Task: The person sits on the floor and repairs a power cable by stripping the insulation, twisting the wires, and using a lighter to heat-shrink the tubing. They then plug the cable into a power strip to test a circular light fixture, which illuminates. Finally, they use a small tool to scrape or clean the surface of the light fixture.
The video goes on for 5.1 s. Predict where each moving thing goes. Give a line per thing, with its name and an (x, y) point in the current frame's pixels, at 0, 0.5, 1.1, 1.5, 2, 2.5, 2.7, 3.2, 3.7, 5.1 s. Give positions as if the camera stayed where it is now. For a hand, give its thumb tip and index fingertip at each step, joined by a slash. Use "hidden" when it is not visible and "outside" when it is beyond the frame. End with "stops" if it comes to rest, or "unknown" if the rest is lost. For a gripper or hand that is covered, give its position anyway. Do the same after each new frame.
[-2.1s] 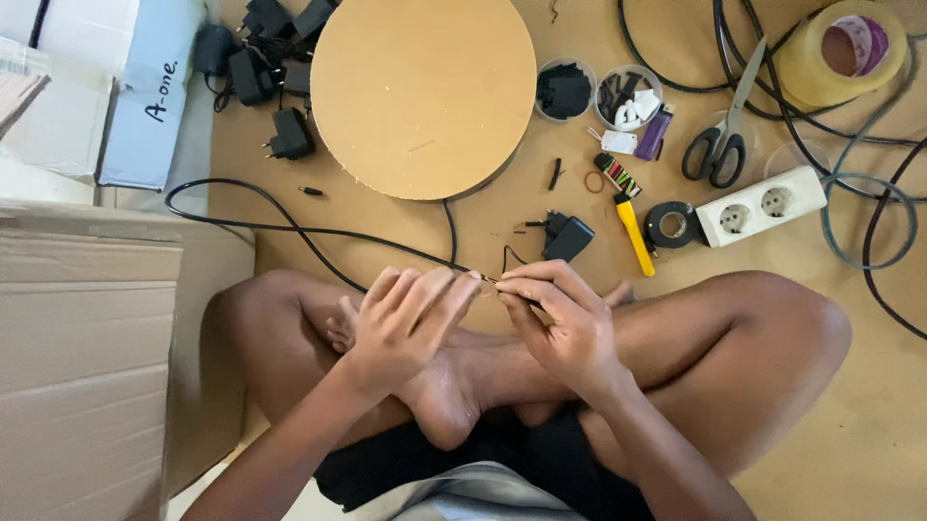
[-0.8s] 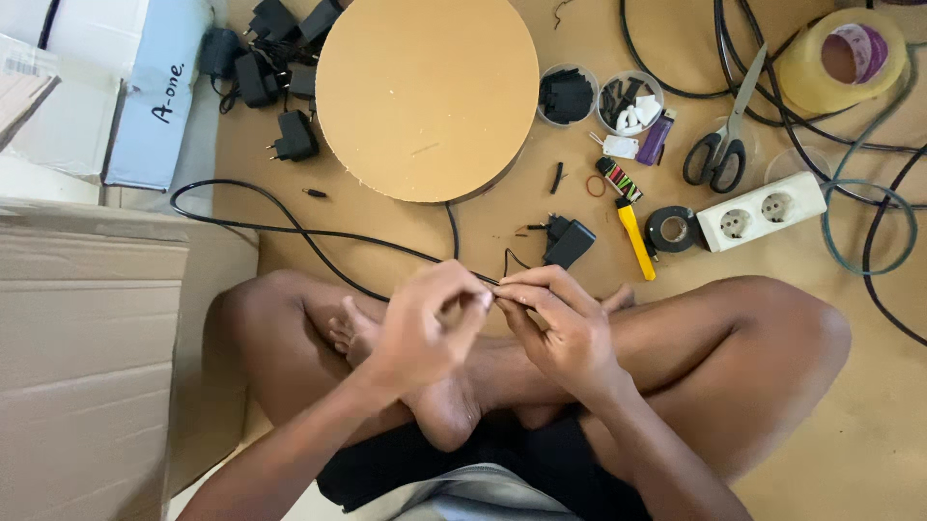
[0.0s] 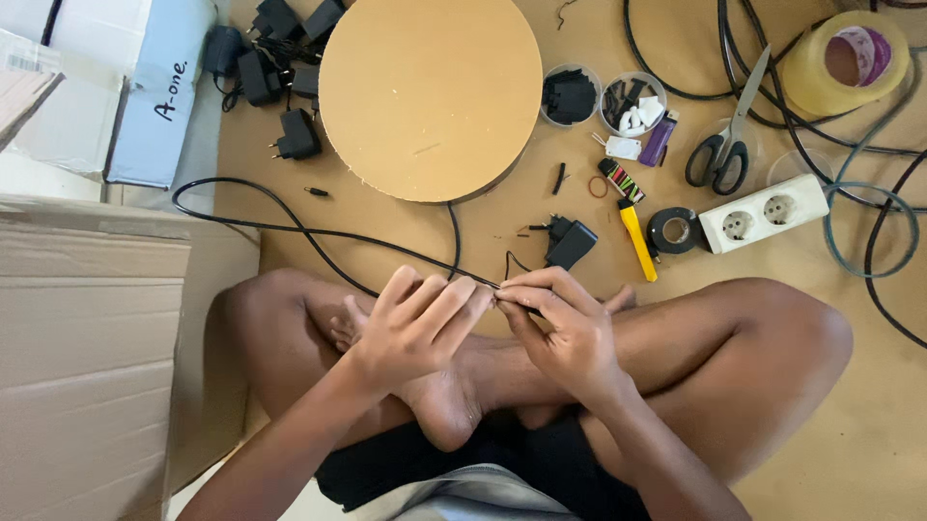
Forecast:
long black power cable: (368, 239) (368, 239) (368, 236) (367, 238) (358, 233) (349, 240) (340, 235) (335, 215) (319, 233) (363, 222)
black power adapter with thin cord: (571, 242) (571, 242) (571, 242) (571, 242) (571, 242) (571, 242) (571, 242) (558, 240) (525, 259) (514, 275)
black-handled scissors: (730, 136) (730, 136) (730, 136) (730, 136) (730, 136) (730, 136) (730, 136) (732, 125) (742, 116) (549, 331)
left hand: (475, 293)/(479, 296) (468, 293)/(475, 276) (461, 302)/(462, 324) (441, 354)/(452, 324) (406, 304)/(422, 317) (479, 265)/(517, 261) (467, 260)/(506, 267) (474, 271)/(484, 264) (463, 301)/(468, 306) (508, 312)/(515, 313)
right hand: (504, 293)/(496, 296) (508, 293)/(501, 293) (483, 312)/(481, 306) (469, 345)/(468, 335) (485, 313)/(483, 297) (520, 283)/(508, 276) (532, 271)/(533, 266) (685, 163)/(742, 144) (713, 141)/(749, 133) (570, 407)/(535, 313)

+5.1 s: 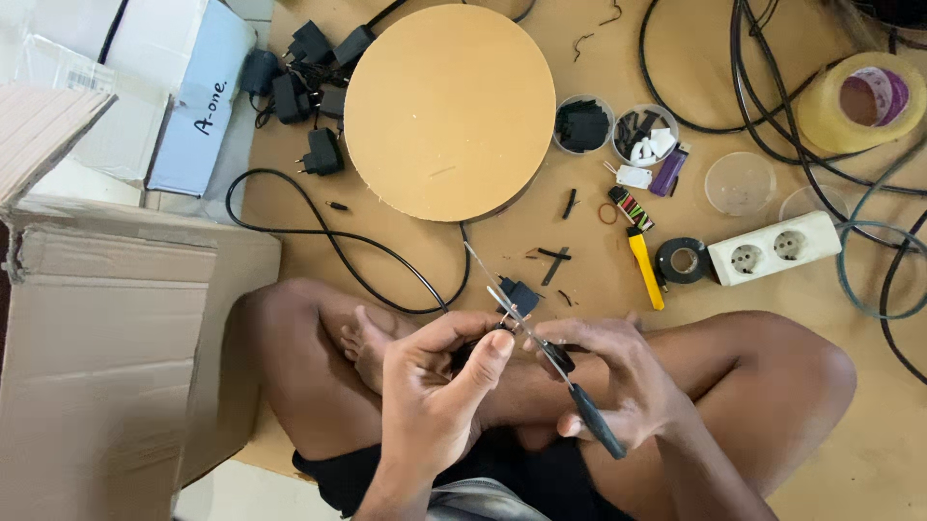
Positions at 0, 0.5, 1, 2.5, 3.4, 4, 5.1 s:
long black power cable: (377, 243) (375, 247) (372, 250) (385, 253) (370, 247) (383, 249) (393, 253)
black-handled scissors: (547, 355) (543, 353) (540, 354) (612, 251) (724, 161) stops
left hand: (507, 335)/(514, 336) (500, 333)/(509, 337) (491, 337)/(499, 345) (477, 319)/(496, 330) (488, 316)/(493, 312) (469, 317)/(478, 294) (478, 333)/(479, 336)
right hand: (563, 430)/(536, 336) (554, 428)/(531, 343) (553, 422)/(534, 336) (609, 310)/(610, 237) (671, 191)/(688, 182) (509, 346)/(491, 303) (537, 334)/(528, 317)

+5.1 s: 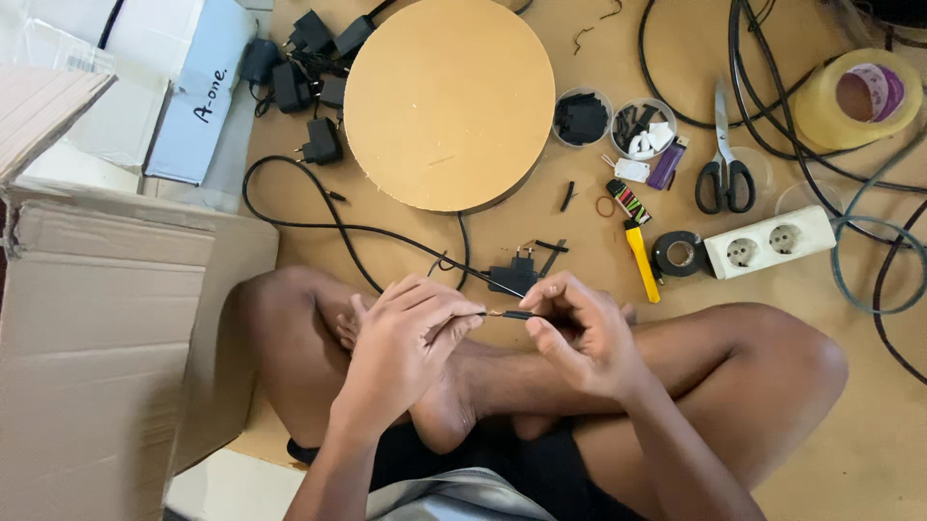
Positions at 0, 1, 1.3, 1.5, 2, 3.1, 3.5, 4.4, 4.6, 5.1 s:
long black power cable: (391, 236) (384, 240) (387, 240) (389, 240) (393, 241) (369, 242) (354, 241) (398, 235) (412, 234) (420, 238)
black power adapter with thin cord: (511, 278) (511, 278) (511, 278) (511, 278) (511, 278) (492, 283) (477, 281) (517, 274) (526, 277) (526, 277)
multicolored patterned lighter: (627, 201) (627, 201) (627, 201) (627, 201) (627, 201) (627, 201) (623, 196) (559, 281) (535, 312) (525, 319)
left hand: (474, 316)/(475, 319) (471, 325)/(468, 323) (473, 327)/(480, 317) (479, 328)/(488, 318) (457, 303)/(465, 293) (425, 319)/(441, 316) (421, 326)/(433, 336) (487, 328)/(484, 330) (499, 328)/(498, 336) (502, 332)/(504, 337)
right hand: (533, 320)/(524, 302) (514, 318)/(525, 295) (510, 321)/(503, 312) (508, 324)/(499, 314) (519, 316)/(503, 314) (633, 234)/(647, 222) (627, 210)/(646, 198) (529, 289)/(525, 325) (538, 292)/(512, 340) (545, 297)/(516, 297)

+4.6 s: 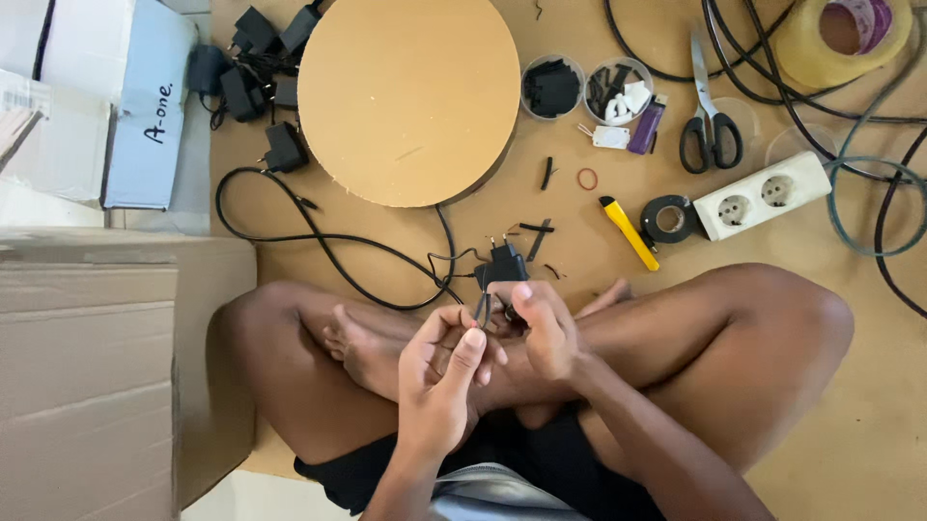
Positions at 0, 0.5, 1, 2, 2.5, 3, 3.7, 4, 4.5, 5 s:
multicolored patterned lighter: (513, 308) (510, 313) (501, 323) (507, 312) (502, 320) (503, 318) (494, 326) (491, 328) (511, 305) (531, 290)
right hand: (512, 287)/(494, 338) (525, 287)/(497, 289) (505, 291)/(502, 346) (515, 278)/(518, 321) (512, 285)/(493, 327) (514, 281)/(494, 325) (501, 293)/(506, 337) (498, 294)/(507, 348) (525, 259)/(484, 312) (484, 316)/(477, 312)

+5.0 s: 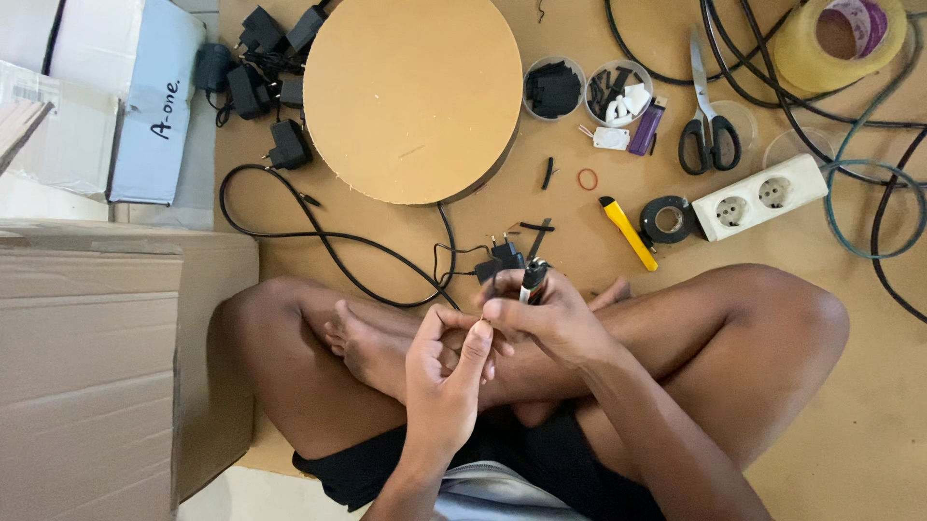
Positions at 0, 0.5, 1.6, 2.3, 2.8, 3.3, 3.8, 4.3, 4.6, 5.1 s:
long black power cable: (374, 242) (374, 242) (365, 242) (345, 247) stops
multicolored patterned lighter: (532, 281) (539, 270) (561, 253) (477, 314) (484, 337) (482, 343) (500, 320) stops
black heat-shrink tube: hidden hidden (495, 325) (407, 290) (422, 308) (418, 309) (435, 310) (437, 313) (436, 311) (437, 298)
left hand: (484, 324)/(479, 338) (477, 322)/(478, 334) (502, 336)/(510, 305) (424, 299)/(427, 271) (430, 317)/(446, 294) (416, 326)/(422, 288) (397, 301)/(408, 283) (407, 300)/(409, 290) (393, 300)/(401, 279) (389, 296)/(400, 282)
right hand: (485, 310)/(478, 306) (521, 267)/(473, 266) (508, 265)/(518, 274) (443, 349)/(437, 349) (464, 377)/(467, 375) (460, 378)/(478, 379) (457, 336)/(450, 310) (465, 328)/(460, 317) (462, 327)/(456, 310) (463, 311)/(454, 297)

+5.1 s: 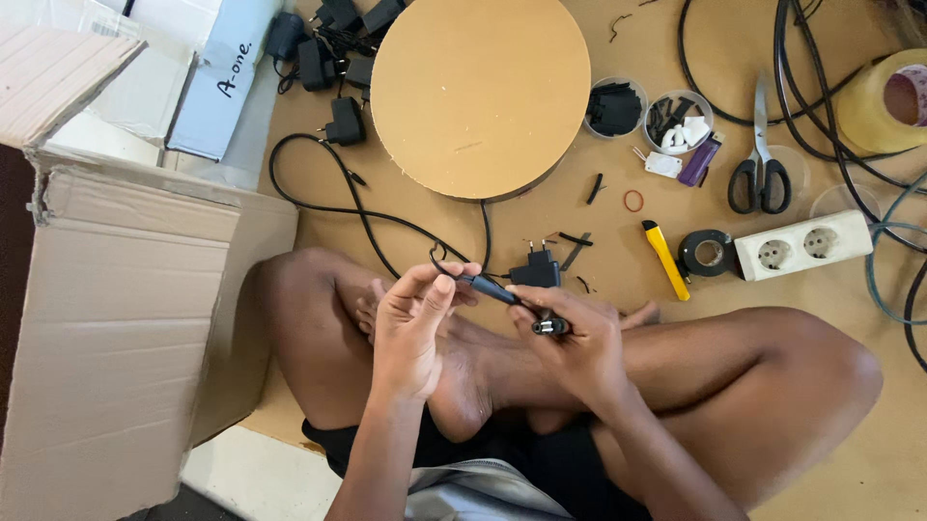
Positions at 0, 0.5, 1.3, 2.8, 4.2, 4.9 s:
multicolored patterned lighter: (550, 326) (554, 330) (548, 327) (599, 306) (544, 319) (541, 314)
black heat-shrink tube: (492, 289) (495, 293) (494, 287) (527, 299) (531, 263) (563, 282)
left hand: (448, 280)/(458, 268) (467, 287)/(476, 274) (508, 299)/(531, 290) (504, 312)/(506, 300) (510, 306)/(501, 287) (535, 321)/(526, 316)
right hand: (516, 307)/(510, 291) (520, 311)/(517, 291) (516, 315)/(511, 310) (551, 296)/(548, 287) (549, 289)/(531, 335) (545, 300)/(524, 317)

